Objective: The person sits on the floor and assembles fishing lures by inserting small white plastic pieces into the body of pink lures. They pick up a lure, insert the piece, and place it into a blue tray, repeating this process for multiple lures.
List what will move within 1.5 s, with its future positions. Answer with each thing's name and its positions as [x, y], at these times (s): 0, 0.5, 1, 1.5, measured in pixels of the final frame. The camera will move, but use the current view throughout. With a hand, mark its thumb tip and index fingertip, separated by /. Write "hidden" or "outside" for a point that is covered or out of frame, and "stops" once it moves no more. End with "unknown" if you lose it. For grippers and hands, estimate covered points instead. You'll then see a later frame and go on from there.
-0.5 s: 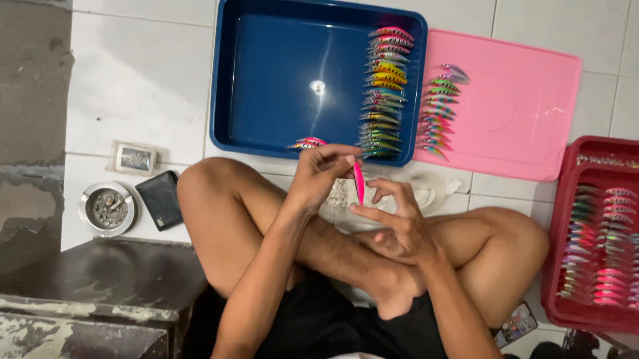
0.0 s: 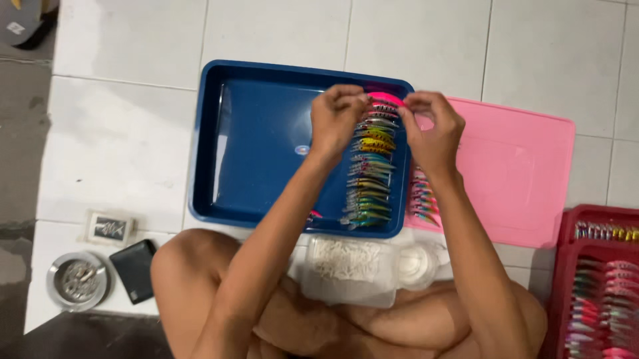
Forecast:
right hand: [401, 106]/[409, 98] [397, 92]/[398, 90] [400, 90]/[400, 92] [399, 89]/[398, 88]

